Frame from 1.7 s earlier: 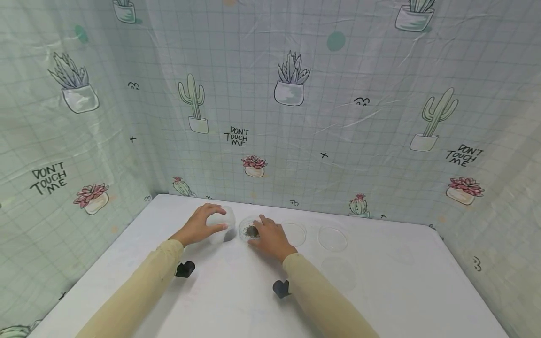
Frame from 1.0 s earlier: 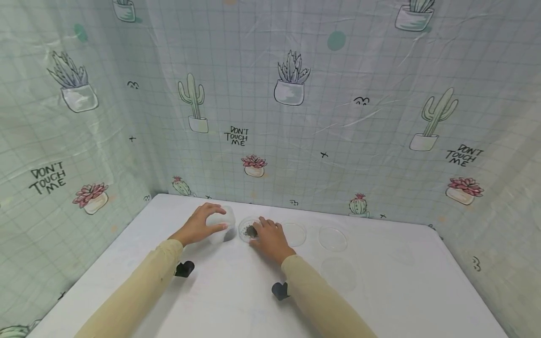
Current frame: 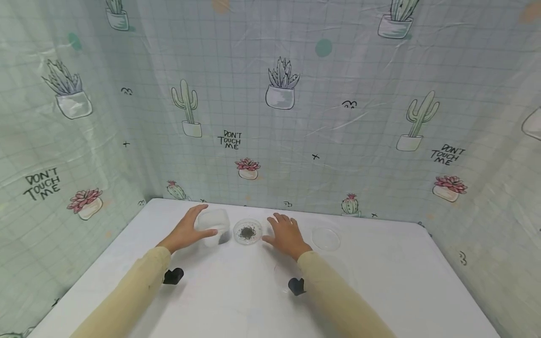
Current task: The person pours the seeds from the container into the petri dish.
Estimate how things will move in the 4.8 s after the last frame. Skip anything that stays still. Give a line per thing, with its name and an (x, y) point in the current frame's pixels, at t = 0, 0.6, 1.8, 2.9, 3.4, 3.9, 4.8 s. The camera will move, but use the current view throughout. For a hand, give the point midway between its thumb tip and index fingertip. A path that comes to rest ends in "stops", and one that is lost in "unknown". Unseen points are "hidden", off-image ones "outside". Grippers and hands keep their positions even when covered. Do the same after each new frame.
clear plastic seed container: (214, 226) (214, 226) hidden (216, 220) (219, 217) (227, 214) (241, 209)
right hand: (263, 229) (283, 231) (288, 235) stops

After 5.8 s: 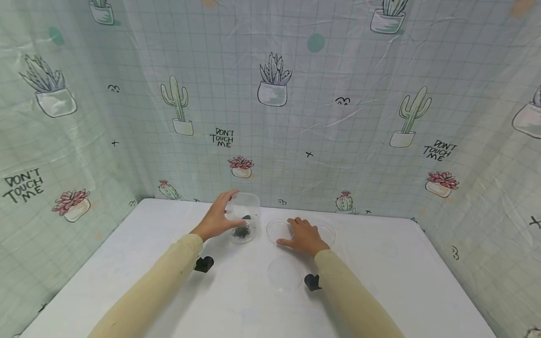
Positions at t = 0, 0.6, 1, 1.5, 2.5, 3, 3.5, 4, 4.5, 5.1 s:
clear plastic seed container: (243, 209) (249, 210) (252, 209) (256, 209) (261, 211) (263, 213) (266, 214) stops
left hand: (240, 206) (246, 207) (250, 207) (254, 207) (259, 208) (261, 210) (265, 212) (267, 215) (269, 215) (271, 217)

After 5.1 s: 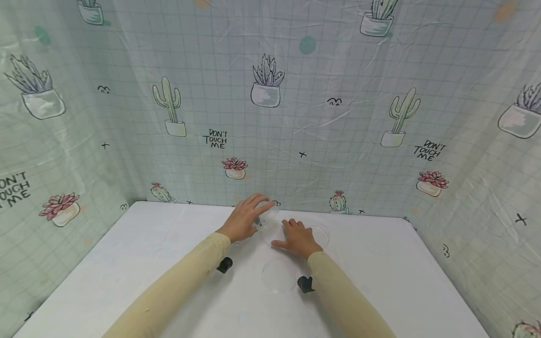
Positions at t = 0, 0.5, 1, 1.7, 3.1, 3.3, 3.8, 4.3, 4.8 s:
left hand: (265, 218) (266, 217) (267, 217) (268, 215) (270, 212) (270, 212) (269, 212) (263, 211) (253, 208)

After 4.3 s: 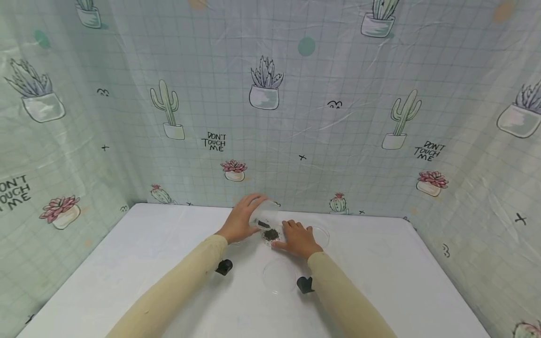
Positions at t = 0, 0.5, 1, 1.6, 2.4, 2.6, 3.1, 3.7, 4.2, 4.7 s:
clear plastic seed container: (264, 214) (256, 212) (246, 214) (235, 216) (215, 221) (210, 222) (204, 228) (201, 232) stops
left hand: (263, 214) (252, 211) (244, 212) (232, 215) (208, 220) (204, 221) (198, 226) (193, 231) (191, 228) (200, 224)
right hand: (276, 234) (275, 231) (272, 236) (272, 240) (271, 246) (271, 247) (271, 250) (271, 252) (275, 255) (276, 263)

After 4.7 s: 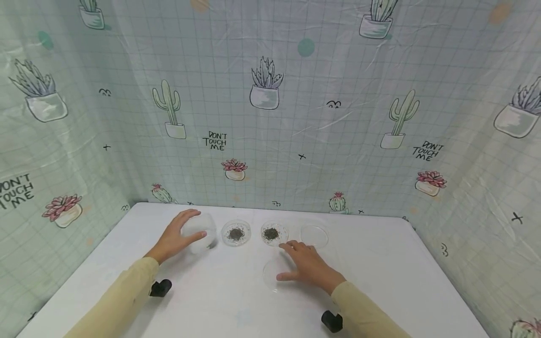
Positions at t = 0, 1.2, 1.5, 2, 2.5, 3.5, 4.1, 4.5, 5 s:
right hand: (277, 261) (275, 277) (274, 277) (275, 274) (275, 273) (276, 270) stops

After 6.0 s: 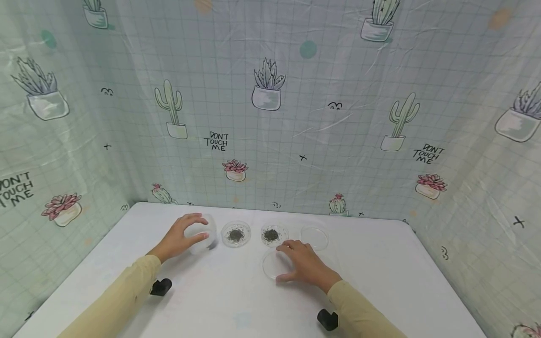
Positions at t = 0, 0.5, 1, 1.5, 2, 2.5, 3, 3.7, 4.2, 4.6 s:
clear petri dish lid: (280, 265) (279, 263) (279, 262) (279, 262) (279, 260) (280, 259) (280, 259) (280, 256) stops
right hand: (275, 266) (275, 264) (276, 264) (275, 262) (275, 261) (275, 260) (275, 259) (275, 256) stops

